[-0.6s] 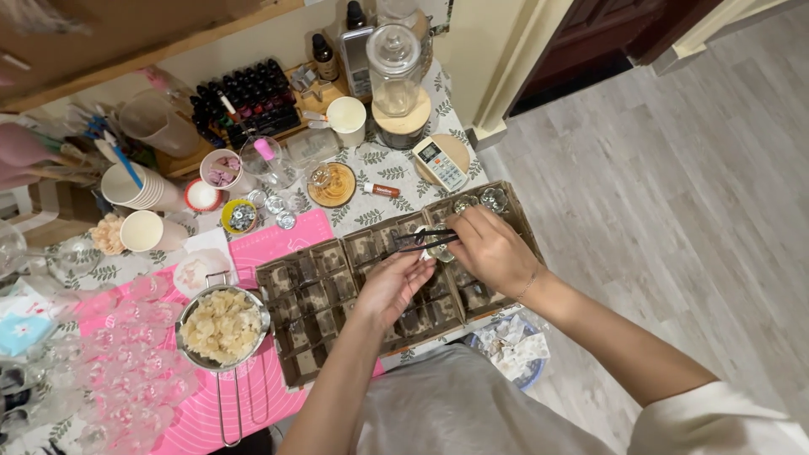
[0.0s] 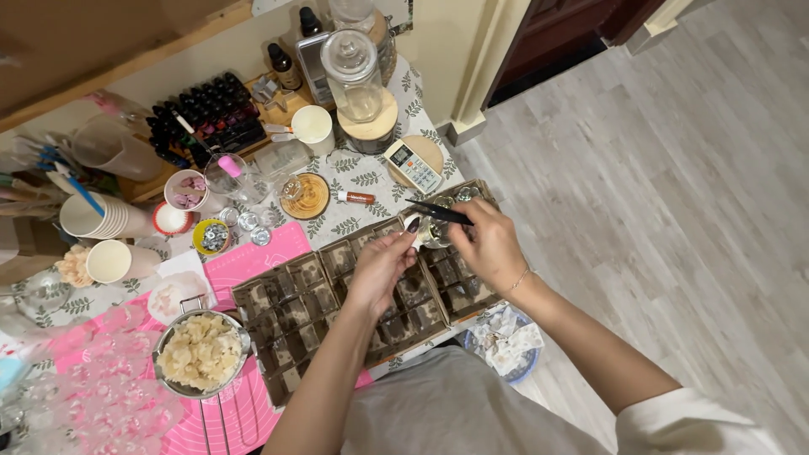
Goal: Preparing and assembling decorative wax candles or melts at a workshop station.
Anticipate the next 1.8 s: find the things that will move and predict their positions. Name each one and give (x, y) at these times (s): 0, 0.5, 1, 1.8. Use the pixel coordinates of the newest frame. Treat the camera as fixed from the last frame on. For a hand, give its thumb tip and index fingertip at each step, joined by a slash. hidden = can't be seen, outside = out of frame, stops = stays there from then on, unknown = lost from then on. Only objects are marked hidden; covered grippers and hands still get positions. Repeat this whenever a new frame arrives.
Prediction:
black tweezers: (440, 212) (471, 202) (423, 209) (495, 284)
small clear glass candle cup: (436, 233) (446, 218) (421, 225) (432, 219)
small white wipe: (416, 229) (413, 224) (376, 238) (476, 283)
left hand: (413, 235)/(415, 239) (406, 223)/(412, 224) (362, 241)/(369, 242) (463, 289)/(466, 291)
right hand: (452, 226)/(455, 210) (465, 221)/(463, 214) (434, 222)/(438, 215) (481, 297)/(480, 279)

